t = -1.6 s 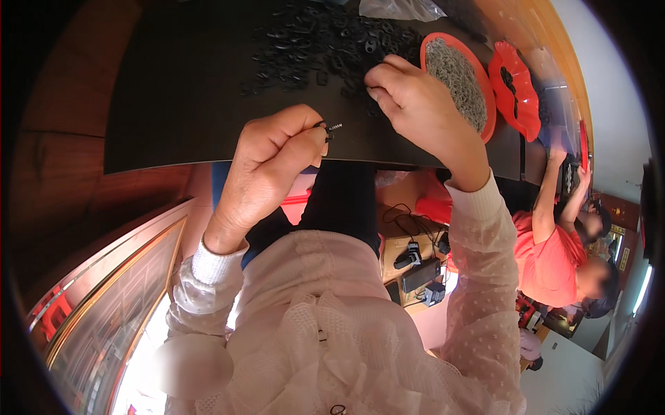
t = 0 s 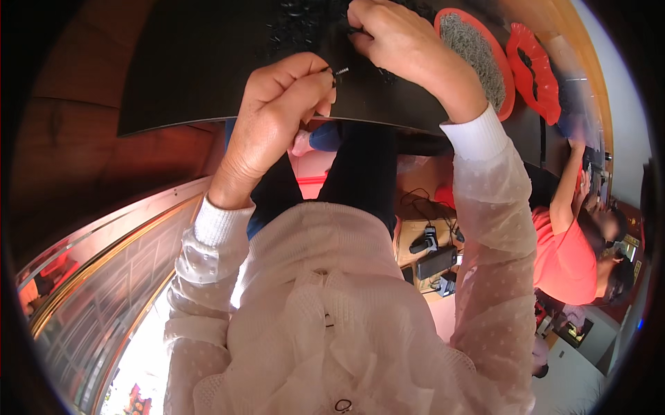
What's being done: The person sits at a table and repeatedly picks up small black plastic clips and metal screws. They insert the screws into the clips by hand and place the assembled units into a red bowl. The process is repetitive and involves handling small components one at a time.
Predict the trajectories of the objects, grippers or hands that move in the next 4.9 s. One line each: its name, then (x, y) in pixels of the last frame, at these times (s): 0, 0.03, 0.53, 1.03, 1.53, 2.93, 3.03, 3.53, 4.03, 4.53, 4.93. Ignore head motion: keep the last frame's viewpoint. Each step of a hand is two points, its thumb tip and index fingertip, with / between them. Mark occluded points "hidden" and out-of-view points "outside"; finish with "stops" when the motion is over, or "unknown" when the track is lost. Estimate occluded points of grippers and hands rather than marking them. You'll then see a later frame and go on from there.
black plastic clip with metal spring: (335, 76) (335, 76) (336, 72) (343, 85) (344, 88) (342, 66) (342, 68) (341, 74) (345, 79) stops
black oval plastic housing: hidden hidden hidden (376, 75) (366, 81) (342, 49) (350, 48) (346, 75) (351, 79) (350, 81) (349, 84)
left hand: (325, 76)/(329, 95) (324, 77)/(328, 95) (327, 73)/(332, 90) (331, 83)/(333, 104) (331, 88)/(334, 108) (326, 67)/(340, 82) (328, 66)/(340, 78) (328, 55)/(340, 75) (331, 63)/(339, 83) (330, 68)/(330, 93) (327, 76)/(324, 97)
right hand: (367, 30)/(367, 20) (369, 30)/(369, 20) (373, 49)/(382, 56) (379, 59)/(373, 78) (362, 65)/(368, 83) (344, 60)/(365, 65) (338, 70)/(368, 59) (334, 96)/(364, 72) (333, 104)/(369, 79) (337, 103)/(364, 76) (327, 110)/(362, 78)

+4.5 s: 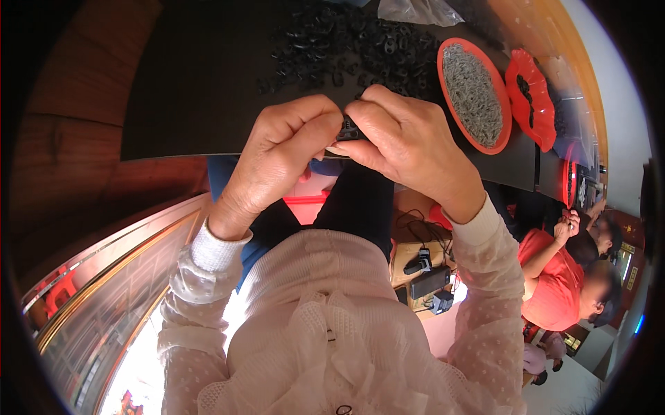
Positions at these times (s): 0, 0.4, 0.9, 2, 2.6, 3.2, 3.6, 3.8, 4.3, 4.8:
black plastic clip with metal spring: (346, 128) (345, 131) hidden (338, 135) (345, 131) (341, 124) (332, 120) (331, 119) (332, 133) hidden
black oval plastic housing: (351, 128) (350, 132) (345, 132) (345, 133) (350, 128) (346, 122) (337, 118) (335, 117) (338, 133) hidden
left hand: (332, 116)/(332, 139) (329, 125)/(326, 145) (327, 139)/(327, 137) (318, 125)/(319, 152) (333, 116)/(329, 146) (327, 117)/(325, 146) (320, 109)/(323, 138) (316, 113)/(318, 140) (313, 125)/(299, 154) (331, 119)/(318, 162)
right hand: (338, 149)/(365, 123) (328, 156)/(363, 124) (327, 158)/(359, 135) (338, 155)/(356, 146) (352, 142)/(351, 148) (349, 128)/(348, 138) (339, 126)/(338, 134) (339, 129)/(341, 134) (322, 152)/(347, 127) (425, 70)/(438, 64)

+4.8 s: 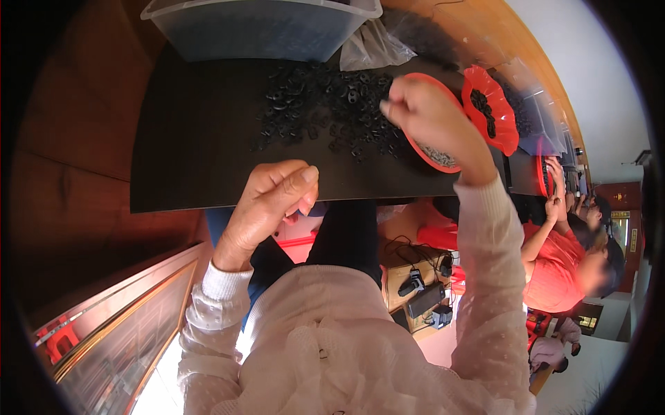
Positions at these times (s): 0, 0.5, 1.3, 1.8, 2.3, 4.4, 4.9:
left hand: (312, 167)/(306, 204) (323, 182)/(306, 210) (326, 193)/(302, 211) (321, 190)/(310, 215) (321, 191)/(310, 216) (312, 179)/(321, 194) (311, 179)/(320, 194)
right hand: (386, 110)/(397, 102) (394, 77)/(399, 78) (364, 101)/(357, 94) (359, 104)/(353, 95) (331, 138)/(333, 129) (425, 119)/(429, 118) (431, 122)/(435, 121)

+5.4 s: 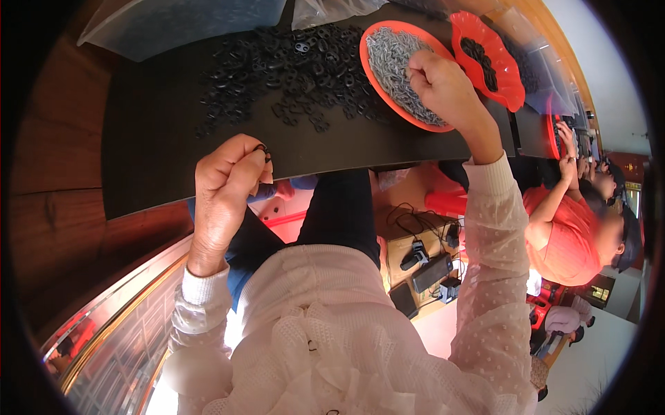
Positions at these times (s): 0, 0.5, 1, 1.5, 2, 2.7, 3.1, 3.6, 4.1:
black plastic clip: (263, 153) (261, 151) (261, 148) (261, 139) (261, 137) (257, 140) (263, 155) (271, 157) (272, 158)
small metal spring: hidden hidden hidden (299, 119) (264, 127) (263, 137) (270, 148) (280, 152) (280, 152)
left hand: (255, 155)/(269, 164) (253, 152)/(267, 162) (253, 146)/(267, 157) (253, 139)/(270, 151) (255, 139)/(270, 149) (253, 140)/(267, 155) (256, 156)/(265, 168) (258, 164)/(271, 176) (260, 166)/(270, 176)
right hand: (416, 73)/(416, 70) (411, 75)/(413, 74) (412, 67)/(419, 69) (302, 109)/(314, 111) (264, 122)/(276, 122) (259, 132)/(270, 126) (313, 91)/(312, 86) (304, 73)/(299, 69) (310, 72)/(300, 64)

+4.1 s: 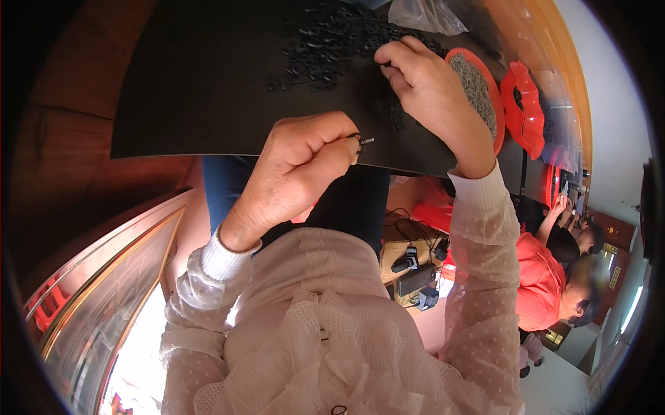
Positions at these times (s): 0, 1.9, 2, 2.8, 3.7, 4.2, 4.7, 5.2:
black plastic clip: (356, 143) (355, 139) (355, 139) (345, 124) (355, 138) (359, 132) (359, 118) (364, 137)
small metal spring: (368, 141) (367, 135) (367, 135) (353, 120) (363, 134) hidden hidden hidden
black oval plastic housing: hidden hidden hidden (354, 117) (372, 129) (368, 130) (365, 111) (369, 138)
left hand: (342, 147)/(347, 161) (339, 142)/(349, 156) (339, 142)/(349, 155) (332, 122)/(343, 141) (342, 141)/(344, 155) (346, 135)/(349, 153) (343, 116)/(350, 138) (352, 125)/(354, 145)
right hand: (393, 70)/(387, 59) (385, 73)/(392, 64) (384, 73)/(391, 64) (358, 122)/(347, 119) (370, 118)/(390, 134) (365, 114)/(385, 131) (341, 139)/(379, 117) (361, 151)/(377, 127)

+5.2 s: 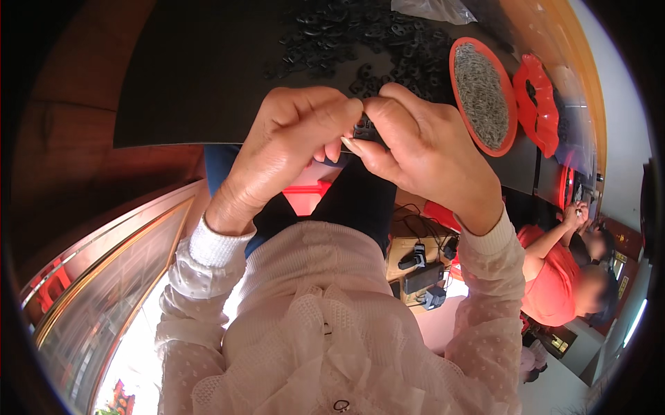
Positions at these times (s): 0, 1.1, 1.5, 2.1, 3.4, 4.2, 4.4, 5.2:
black plastic clip: (362, 124) (361, 129) (362, 125) (362, 128) (359, 135) (351, 135) (349, 134) (553, 115)
black oval plastic housing: (367, 127) (366, 131) (366, 128) (367, 124) (363, 138) (355, 139) (353, 137) (553, 115)
left hand: (348, 112)/(351, 134) (351, 117)/(342, 143) (344, 114)/(342, 143) (355, 113)/(356, 131) (340, 138)/(330, 150) (331, 128)/(324, 148) (330, 134)/(322, 149) (355, 122)/(332, 156)
right hand: (360, 140)/(375, 114) (343, 158)/(380, 121) (349, 161)/(375, 118) (371, 140)/(372, 155) (336, 160)/(379, 137) (333, 163)/(370, 140) (339, 157)/(369, 138) (549, 114)/(542, 122)

